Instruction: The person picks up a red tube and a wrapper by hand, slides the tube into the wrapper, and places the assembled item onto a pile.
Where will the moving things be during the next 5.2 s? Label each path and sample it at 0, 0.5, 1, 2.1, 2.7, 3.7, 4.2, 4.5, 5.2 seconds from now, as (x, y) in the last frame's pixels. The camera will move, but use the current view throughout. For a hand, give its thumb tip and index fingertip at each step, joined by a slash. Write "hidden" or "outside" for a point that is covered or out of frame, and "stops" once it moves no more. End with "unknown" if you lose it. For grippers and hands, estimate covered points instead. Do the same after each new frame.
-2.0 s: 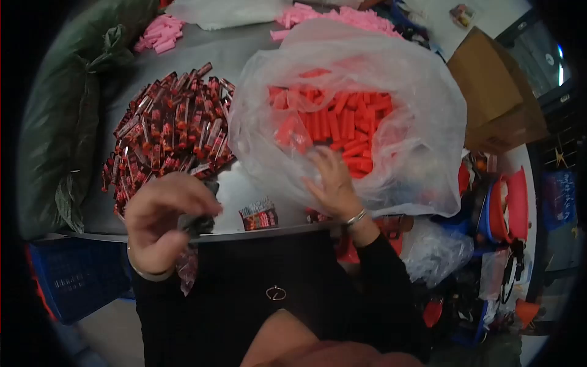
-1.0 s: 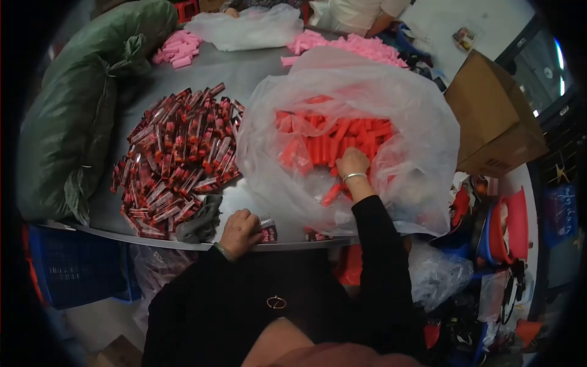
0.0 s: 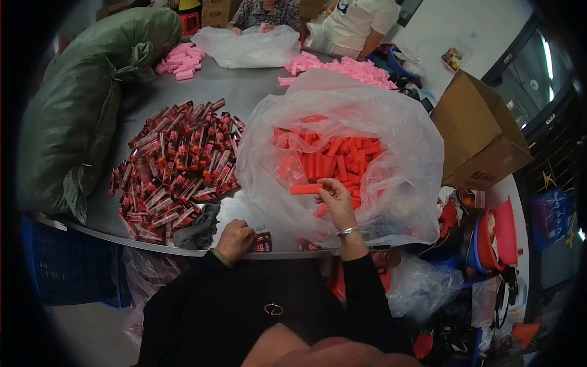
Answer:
red plastic tube: (306, 189) (306, 172) (288, 192) (270, 217) (267, 218) (263, 224) (262, 228) (263, 228) hidden
left hand: (254, 238)/(250, 236) (250, 224)/(248, 224) (255, 219)/(255, 216) (262, 217)/(276, 226) (262, 218)/(271, 219) (258, 211)/(274, 219) (255, 211)/(278, 224) (257, 212)/(279, 226) (208, 128)/(205, 113)
right hand: (319, 188)/(318, 182) (329, 173)/(324, 165) (310, 180)/(303, 175) (295, 198)/(283, 186) (280, 210)/(278, 199) (261, 242)/(269, 203) (258, 247)/(267, 207) (258, 251)/(270, 206) (338, 195)/(336, 186)

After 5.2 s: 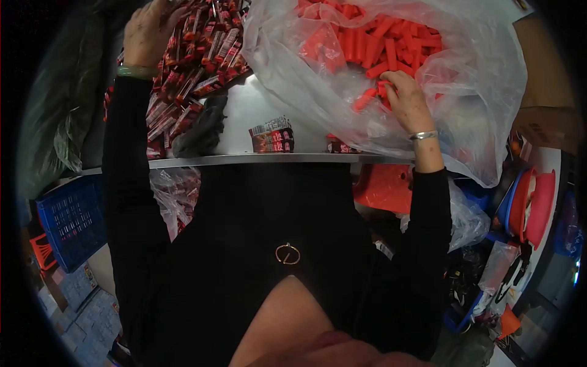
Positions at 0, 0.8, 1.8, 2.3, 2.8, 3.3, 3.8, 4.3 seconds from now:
red plastic tube: (365, 98) (364, 99) (338, 76) (311, 71) (289, 89) (281, 101) (270, 110) (271, 116)
printed black and red wrapper: hidden (272, 123) (276, 111) (281, 107) (274, 114) (273, 127) (275, 113) (276, 117)
left hand: (189, 5)/outside (269, 133)/(264, 123) (268, 119)/(271, 109) (275, 113)/(275, 105) (273, 110)/(284, 111) (269, 113)/(288, 128) (275, 104)/(291, 107) (267, 100)/(295, 113)
right hand: (386, 87)/(385, 75) (370, 105)/(369, 91) (339, 84)/(338, 67) (323, 73)/(319, 62) (292, 101)/(294, 79) (313, 81)/(296, 66) (281, 120)/(289, 86) (274, 143)/(284, 81)

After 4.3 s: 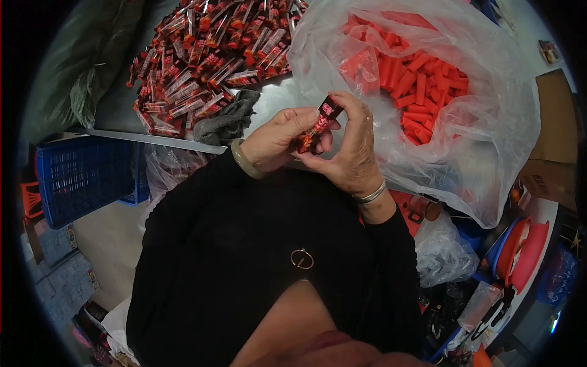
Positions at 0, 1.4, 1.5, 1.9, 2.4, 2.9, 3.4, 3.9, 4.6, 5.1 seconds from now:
red plastic tube: hidden hidden hidden (414, 85) (367, 92) (353, 94) (326, 117) (321, 119) stops
printed black and red wrapper: hidden hidden hidden (310, 131) (319, 118) (318, 117) (321, 123) stops
left hand: (314, 108)/(335, 127) (299, 133)/(304, 127) (299, 134)/(301, 130) (300, 130)/(299, 128) (309, 124)/(309, 123) (308, 121)/(312, 119) (321, 119)/(331, 122) (316, 111)/(334, 118) (314, 116)/(334, 122) (319, 112)/(334, 120)
right hand: (307, 150)/(336, 95) (413, 87)/(421, 84) (412, 84)/(421, 79) (411, 92)/(416, 81) (396, 84)/(388, 74) (370, 88)/(370, 76) (348, 105)/(345, 98) (315, 147)/(340, 85) (312, 154)/(337, 92) (314, 151)/(346, 89)

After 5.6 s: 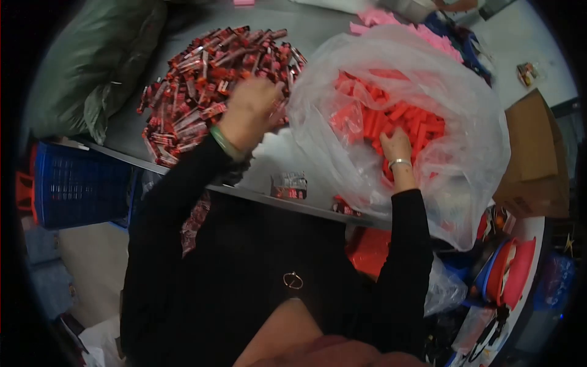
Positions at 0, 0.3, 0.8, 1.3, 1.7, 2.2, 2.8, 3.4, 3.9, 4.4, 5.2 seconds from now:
red plastic tube: hidden hidden hidden (396, 122) (350, 135) (326, 150) (314, 169) (304, 170) (305, 172) hidden hidden
printed black and red wrapper: hidden hidden hidden (297, 174) (309, 160) (298, 168) (305, 179) (303, 172) (305, 174) hidden hidden
left hand: (281, 109)/(278, 96) (289, 186)/(289, 174) (290, 186)/(286, 180) (294, 175)/(289, 173) (302, 161)/(302, 160) (308, 165)/(314, 160) (309, 165)/(325, 171) (312, 157)/(322, 158) (309, 156)/(321, 158) (258, 53)/(263, 35) (286, 187)/(285, 178)
right hand: (382, 133)/(393, 135) (381, 133)/(392, 133) (384, 126)/(394, 119) (393, 125)/(399, 120) (378, 123)/(370, 116) (337, 148)/(339, 134) (336, 159)/(330, 144) (304, 191)/(322, 152) (298, 194)/(321, 148) (397, 137)/(406, 133) (381, 140)/(389, 138)

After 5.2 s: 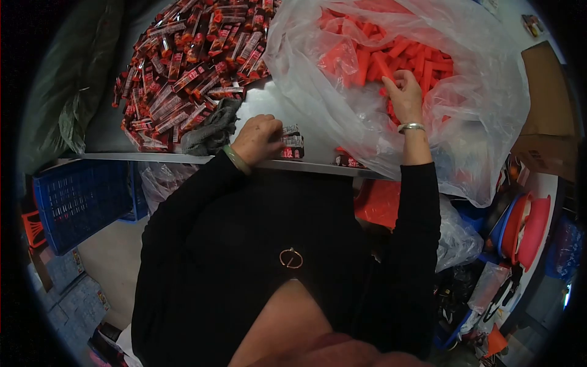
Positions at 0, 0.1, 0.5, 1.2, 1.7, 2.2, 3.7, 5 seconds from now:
red plastic tube: (384, 69) (387, 69) (369, 81) (332, 93) (312, 109) (309, 113) (297, 115) hidden
left hand: (279, 145)/(276, 136) (280, 144)/(276, 136) (277, 135)/(276, 135) (283, 118)/(283, 114) (297, 123)/(304, 117) (295, 117)/(312, 123) (291, 107)/(309, 113) (258, 91)/(253, 79)
right hand: (382, 80)/(391, 78) (387, 82)/(394, 77) (378, 95)/(387, 82) (360, 84)/(352, 71) (324, 100)/(326, 87) (335, 104)/(325, 82) (294, 139)/(312, 80) (365, 74)/(374, 77)

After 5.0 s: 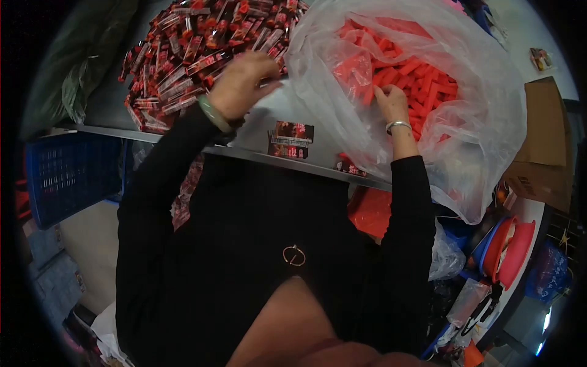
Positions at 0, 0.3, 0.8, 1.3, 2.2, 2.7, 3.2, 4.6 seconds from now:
red plastic tube: hidden hidden (387, 91) (375, 95) (354, 109) (343, 108) (346, 104) (326, 119)
printed black and red wrapper: (294, 130) (294, 130) (294, 130) (294, 130) (294, 130) (300, 126) (308, 120) (318, 127)
left hand: (277, 87)/(275, 75) (292, 131)/(291, 119) (291, 132)/(289, 127) (286, 128)/(283, 130) (285, 132)/(283, 131) (291, 126)/(291, 123) (297, 123)/(295, 124) (313, 123)/(324, 128)
right hand: (375, 87)/(383, 91) (369, 84)/(379, 83) (389, 90)/(395, 79) (391, 96)/(393, 82) (377, 102)/(376, 92) (369, 99)/(364, 93) (374, 93)/(367, 91) (349, 110)/(341, 98)

